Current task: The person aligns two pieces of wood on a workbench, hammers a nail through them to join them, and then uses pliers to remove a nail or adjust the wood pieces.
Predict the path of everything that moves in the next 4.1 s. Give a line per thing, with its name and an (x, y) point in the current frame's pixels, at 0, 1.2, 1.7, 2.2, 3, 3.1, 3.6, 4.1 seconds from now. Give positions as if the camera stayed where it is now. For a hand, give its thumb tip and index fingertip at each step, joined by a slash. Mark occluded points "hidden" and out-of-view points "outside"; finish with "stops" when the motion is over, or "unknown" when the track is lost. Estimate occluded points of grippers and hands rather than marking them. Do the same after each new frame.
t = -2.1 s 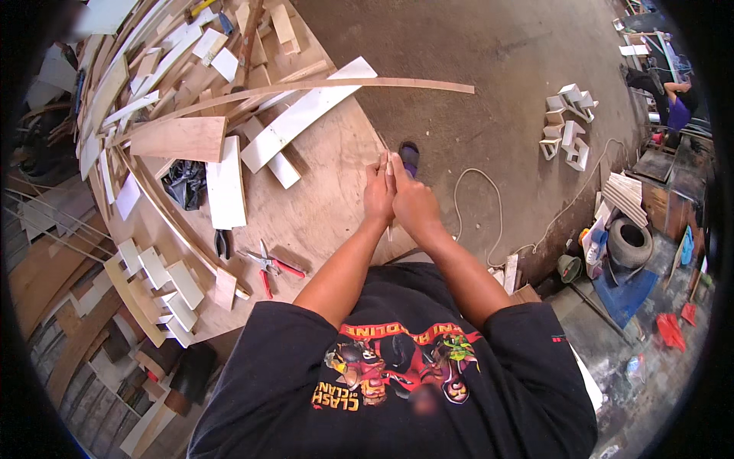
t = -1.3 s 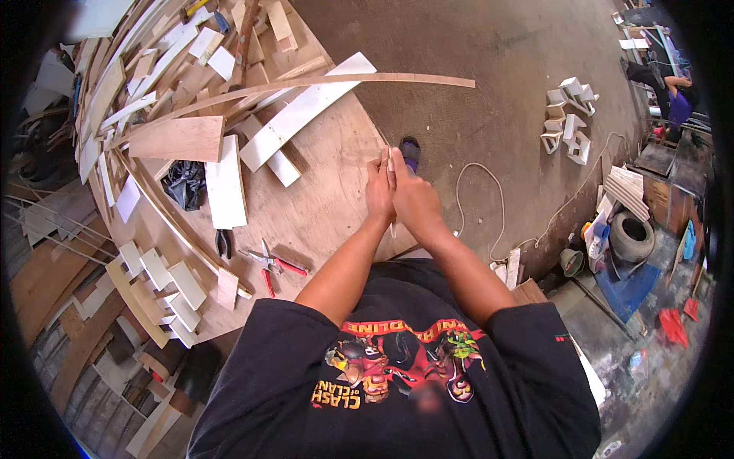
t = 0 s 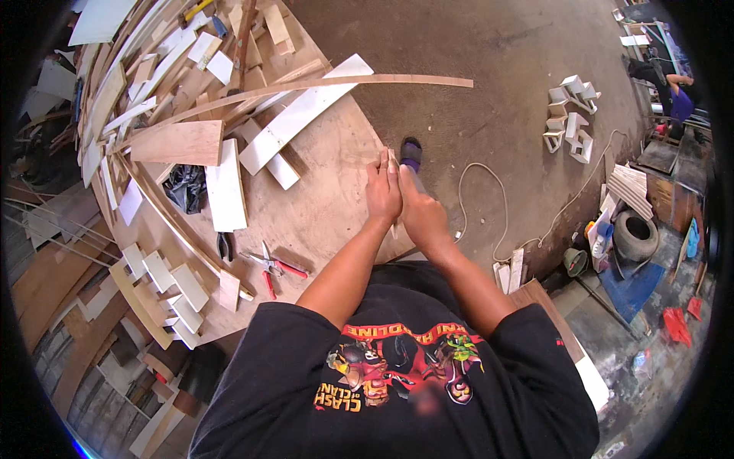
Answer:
thin-bladed hand saw: (398, 163) (394, 152) (404, 176) (399, 158) (401, 167) (393, 151) (399, 159) (401, 170)
right hand: (403, 193)/(404, 163) (403, 184)/(401, 155) (423, 217)/(415, 182) (421, 200)/(408, 165) (416, 199)/(406, 168) (412, 190)/(403, 160) (411, 193)/(405, 165) (412, 203)/(406, 172)

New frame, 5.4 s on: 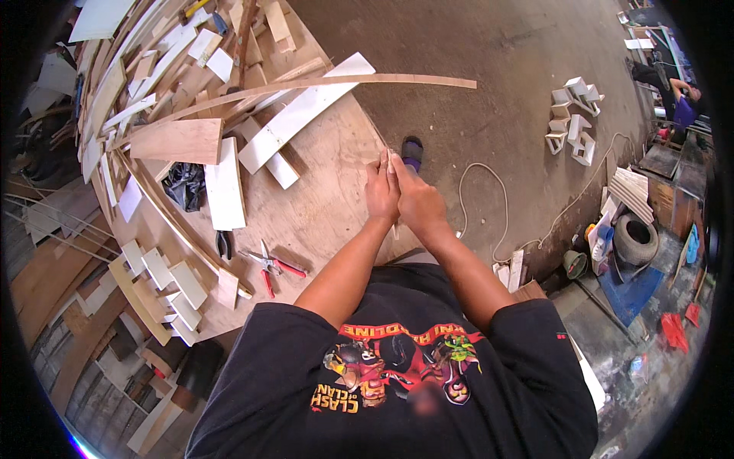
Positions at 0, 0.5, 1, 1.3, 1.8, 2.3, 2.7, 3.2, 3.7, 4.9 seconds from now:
thin-bladed hand saw: (389, 150) (390, 150) (398, 166) (397, 162) (400, 168) (389, 161) (393, 147) (392, 153) (401, 150) (402, 146)
left hand: (391, 165)/(385, 151) (391, 165)/(384, 148) (392, 166)/(384, 149) (392, 166)/(386, 150) (393, 166)/(386, 149) (390, 170)/(378, 152) (405, 203)/(381, 168) (405, 204)/(382, 174) (405, 200)/(389, 174) (404, 202)/(387, 175)
right hand: (405, 189)/(400, 162) (408, 191)/(400, 163) (412, 196)/(403, 168) (408, 191)/(401, 163) (414, 203)/(405, 171) (407, 195)/(397, 166) (409, 197)/(405, 162) (400, 200)/(405, 167) (403, 195)/(414, 163) (409, 190)/(413, 161)

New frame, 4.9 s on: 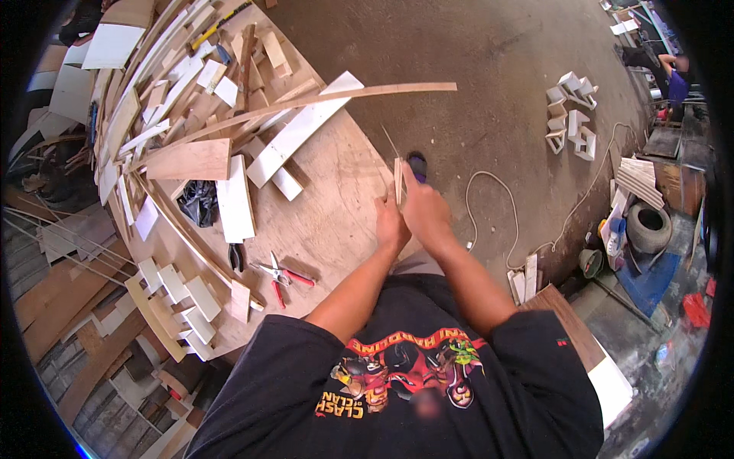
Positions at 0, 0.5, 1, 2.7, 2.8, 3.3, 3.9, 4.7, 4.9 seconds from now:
small narrow plywood piece: (398, 185) (401, 186) (400, 186) (393, 176) stops
left hand: (406, 209)/(388, 184) (403, 212)/(391, 184) (405, 212)/(391, 185) (399, 193)/(388, 172) (399, 193)/(388, 171) (396, 187)/(389, 177) (398, 189)/(389, 169) (403, 190)/(391, 169) (402, 191)/(390, 177)
right hand: (407, 193)/(408, 167) (418, 202)/(414, 170) (414, 207)/(413, 175) (404, 192)/(405, 164) (405, 195)/(406, 167) (406, 198)/(405, 171) (404, 189)/(404, 163) stops

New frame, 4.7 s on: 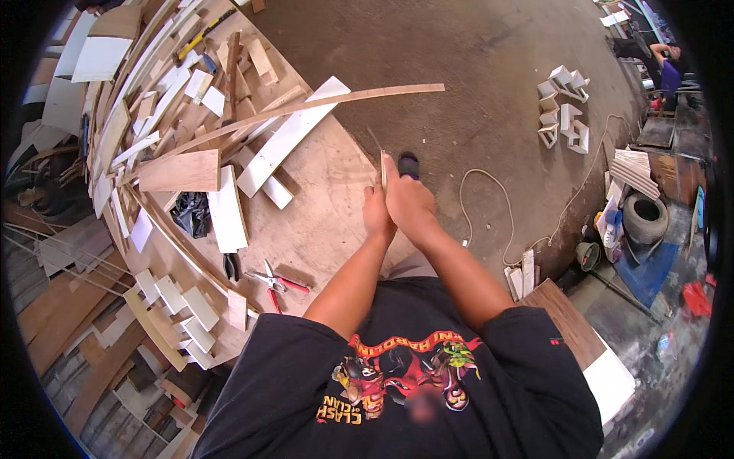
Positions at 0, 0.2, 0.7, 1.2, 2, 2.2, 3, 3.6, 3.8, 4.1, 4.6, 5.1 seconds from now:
small narrow plywood piece: (383, 174) (386, 176) (385, 175) (382, 181) (382, 174) (385, 172) (368, 198) (354, 218) (362, 227) (363, 226) (353, 214) (347, 213)
thin-bladed hand saw: (381, 149) (388, 158) (383, 154) (381, 140) (380, 154) (386, 155) (365, 181) (347, 197) (348, 196) (351, 188) (335, 192) (335, 205)
left hand: (393, 194)/(380, 173) (392, 194)/(380, 181) (395, 193)/(385, 174) (403, 195)/(388, 174) (394, 191)/(383, 178) (390, 190)/(384, 185) (374, 219)/(359, 194) (361, 230)/(343, 209) (363, 232)/(345, 218) (365, 232)/(350, 224) (366, 220)/(338, 209) (356, 222)/(338, 214)
right hand: (395, 189)/(394, 162) (397, 194)/(395, 169) (391, 191)/(392, 165) (387, 187)/(397, 161) (399, 191)/(397, 167) (398, 192)/(396, 169) (383, 221)/(375, 189) (367, 233)/(356, 203) (372, 228)/(361, 200) (382, 214)/(372, 191) (372, 217)/(356, 197) (368, 233)/(347, 208)

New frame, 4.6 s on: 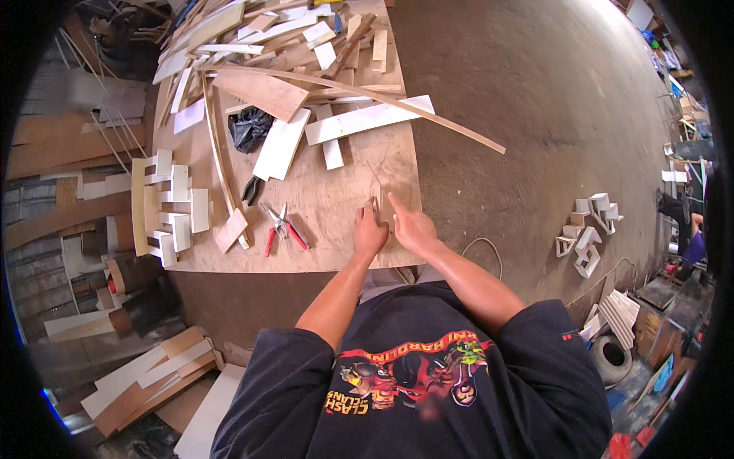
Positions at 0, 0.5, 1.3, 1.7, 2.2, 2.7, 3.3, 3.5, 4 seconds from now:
small narrow plywood piece: (380, 209) (375, 206) (384, 198) stops
right hand: (397, 218)/(393, 195) (387, 228)/(382, 200) (390, 227)/(390, 198) (393, 229)/(392, 199) (391, 225)/(390, 195) (391, 228)/(392, 202) (391, 225)/(392, 195) (392, 226)/(392, 196) (389, 220)/(389, 188)

